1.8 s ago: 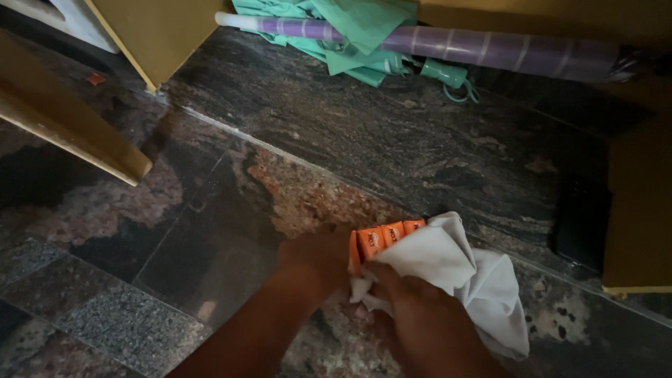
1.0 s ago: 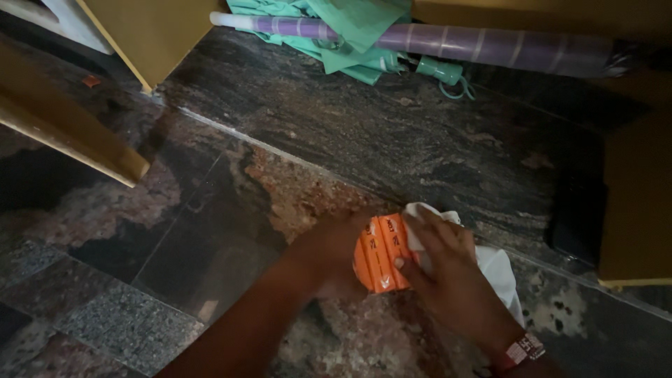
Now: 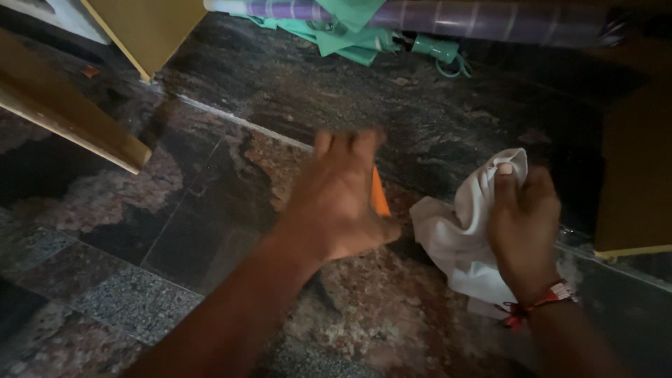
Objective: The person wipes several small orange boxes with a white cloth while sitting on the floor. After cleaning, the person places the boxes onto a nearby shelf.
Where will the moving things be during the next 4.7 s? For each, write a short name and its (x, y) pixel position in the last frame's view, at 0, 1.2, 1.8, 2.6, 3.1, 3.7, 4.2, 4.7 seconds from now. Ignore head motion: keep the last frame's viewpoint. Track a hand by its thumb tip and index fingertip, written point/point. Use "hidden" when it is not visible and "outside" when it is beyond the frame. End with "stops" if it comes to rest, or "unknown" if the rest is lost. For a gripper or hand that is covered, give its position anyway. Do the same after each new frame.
white cloth: (470, 233) (505, 225) (474, 246) (473, 254) (474, 255) (427, 214) (428, 204) (455, 237)
left hand: (393, 239)/(376, 134) (370, 196)/(353, 189) (371, 195)/(347, 201) (370, 195)/(351, 205) (366, 194)/(350, 201) (373, 192)/(350, 207) (371, 193)/(346, 210) (401, 202)/(361, 189)
right hand: (503, 169)/(502, 180) (554, 161)/(572, 156) (402, 237)/(377, 202) (390, 242)/(368, 208) (386, 237)/(368, 214) (403, 230)/(384, 199) (400, 224)/(380, 199) (483, 172)/(489, 172)

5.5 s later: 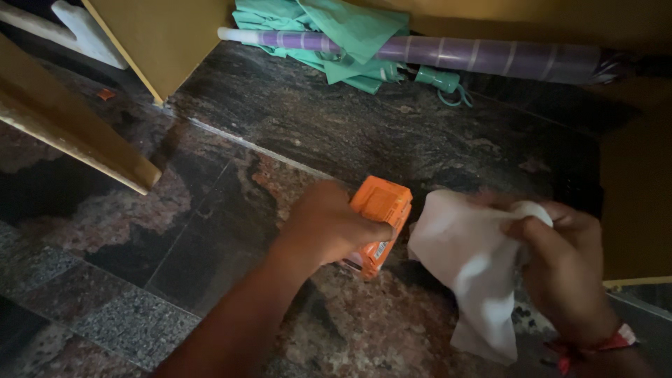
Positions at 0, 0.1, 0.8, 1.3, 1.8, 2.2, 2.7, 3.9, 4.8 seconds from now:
bundled pack of orange soap bars: (375, 225) (373, 225) (375, 235) (374, 236) (372, 235) (376, 234) (372, 235) stops
white cloth: (472, 262) (471, 268) (425, 301) (420, 304) (432, 315) (426, 304) (421, 311) (424, 313) (416, 318)
left hand: (384, 237)/(351, 236) (385, 236)/(359, 235) (387, 244)/(379, 230) (383, 240)/(377, 225) (377, 235)/(367, 230) (388, 254)/(356, 203) (387, 254)/(382, 220) (376, 255)/(338, 215) (371, 261)/(344, 233)
right hand: (512, 219)/(501, 227) (501, 212)/(489, 219) (410, 277)/(404, 230) (413, 298)/(388, 257) (428, 300)/(411, 279) (419, 279)/(415, 235) (413, 291)/(390, 250) (420, 292)/(406, 249) (420, 296)/(395, 253)

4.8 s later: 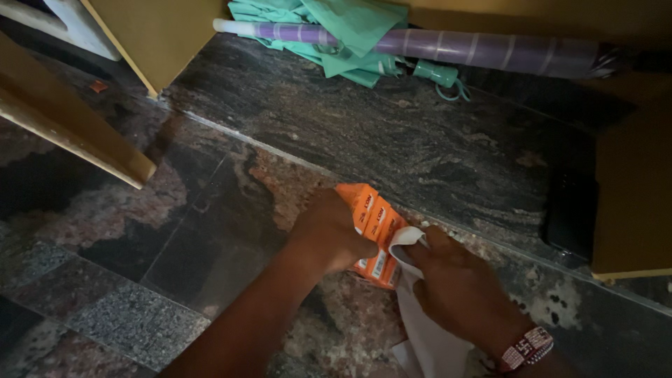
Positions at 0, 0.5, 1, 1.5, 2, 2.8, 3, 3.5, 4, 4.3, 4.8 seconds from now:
bundled pack of orange soap bars: (373, 231) (381, 230) (382, 233) (381, 236) (375, 233) (373, 230) (371, 231) (368, 229) (366, 238) (360, 237) (368, 241)
white cloth: (418, 310) (413, 317) (413, 323) (437, 301) (427, 315) (412, 313) (412, 310) (398, 321) (438, 279) (478, 264) (456, 245)
left hand: (372, 254)/(345, 226) (374, 251)/(344, 203) (368, 256)/(344, 203) (368, 255)/(342, 197) (363, 251)/(335, 200) (357, 239)/(334, 200) (357, 246)/(324, 200) (360, 242)/(332, 202) (358, 253)/(330, 236) (351, 250)/(324, 226) (350, 290)/(370, 210)
right hand: (422, 288)/(396, 245) (418, 310)/(390, 281) (414, 320)/(394, 296) (456, 272)/(441, 235) (426, 290)/(415, 250) (422, 296)/(408, 265) (423, 284)/(418, 255) (417, 311)/(407, 272) (479, 240)/(464, 209) (518, 215)/(518, 193) (390, 272)/(396, 231)

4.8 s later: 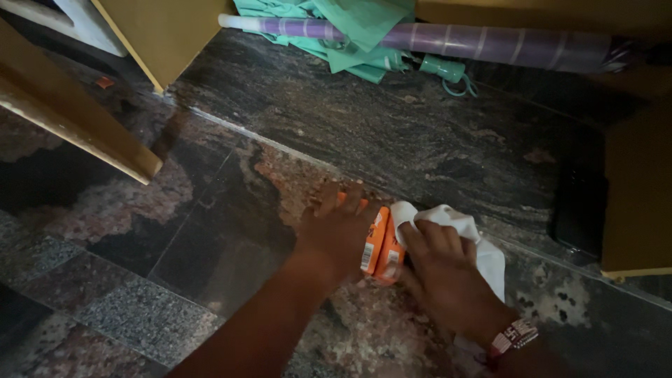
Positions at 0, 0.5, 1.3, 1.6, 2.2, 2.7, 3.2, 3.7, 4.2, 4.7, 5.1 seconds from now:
bundled pack of orange soap bars: (372, 237) (371, 233) (380, 247) (377, 245) (376, 246) (375, 244) (374, 242) (378, 236) (380, 232) (385, 233) (383, 220)
white cloth: (460, 242) (448, 250) (447, 270) (451, 259) (453, 263) (452, 262) (452, 260) (456, 256) (444, 280) (484, 286) (428, 285)
left hand: (353, 286)/(374, 206) (361, 276)/(370, 202) (366, 239)/(344, 230) (361, 240)/(343, 230) (364, 257)/(343, 237) (353, 256)/(358, 184) (357, 269)/(347, 207) (362, 257)/(345, 207) (370, 286)/(372, 187) (368, 279)/(372, 186) (368, 276)/(364, 181)
right hand: (393, 269)/(399, 227) (391, 296)/(381, 256) (459, 224)/(451, 213) (386, 273)/(380, 263) (385, 280)/(389, 278) (388, 294)/(387, 287) (387, 289)/(382, 272) (394, 278)/(391, 265) (429, 269)/(414, 237) (518, 247)/(519, 241) (400, 267)/(390, 247)

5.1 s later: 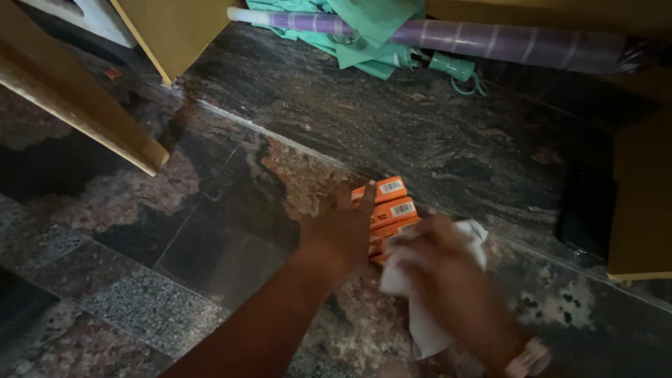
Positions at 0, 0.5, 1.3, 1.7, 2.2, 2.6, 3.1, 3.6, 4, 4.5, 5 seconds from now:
white cloth: (433, 289) (434, 293) (439, 298) (435, 296) (432, 291) (437, 283) (440, 283) (443, 280) (448, 281) (441, 289) (452, 306)
left hand: (372, 278)/(369, 184) (380, 285)/(370, 181) (371, 287)/(366, 184) (371, 288)/(366, 185) (374, 286)/(369, 184) (371, 271)/(366, 185) (372, 262)/(369, 186) (382, 260)/(368, 187) (380, 211)/(373, 195) (375, 208)/(373, 225) (390, 231)/(373, 223)
right hand: (405, 270)/(395, 250) (415, 276)/(388, 255) (429, 264)/(413, 250) (409, 273)/(391, 253) (412, 271)/(390, 241) (412, 284)/(377, 257) (415, 283)/(370, 257) (407, 271)/(385, 254) (380, 284)/(417, 209) (402, 289)/(418, 204) (442, 272)/(446, 222)

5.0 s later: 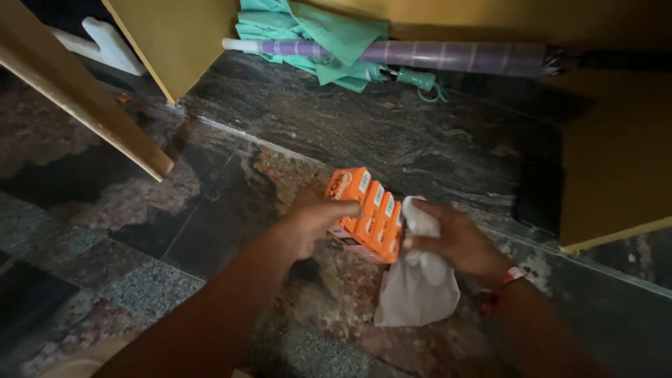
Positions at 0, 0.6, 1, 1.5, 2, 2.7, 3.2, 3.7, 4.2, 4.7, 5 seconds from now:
bundled pack of orange soap bars: (363, 214) (299, 138) (215, 126) (197, 113) (210, 117) (240, 139) (262, 151) (252, 146) (266, 150) (247, 139) (278, 138)
white cloth: (418, 273) (454, 216) (236, 106) (247, 116) (244, 90) (289, 92) (340, 142) (330, 108) (304, 133) (303, 140) (335, 138)
left hand: (360, 210)/(349, 208) (312, 153)/(289, 126) (245, 140)/(252, 102) (201, 109)/(214, 72) (217, 110)/(231, 81) (246, 124)/(261, 102) (214, 105)/(270, 89) (213, 110)/(257, 89) (243, 115)/(230, 110) (214, 119)/(219, 100) (232, 93)/(265, 74)
right hand: (407, 243)/(411, 204) (537, 157)/(521, 153) (233, 89)/(246, 34) (259, 141)/(263, 76) (217, 134)/(224, 46) (229, 102)/(262, 55) (309, 100)/(310, 97) (299, 80)/(315, 67) (265, 75)/(285, 91) (278, 95)/(285, 89) (295, 87)/(305, 55)

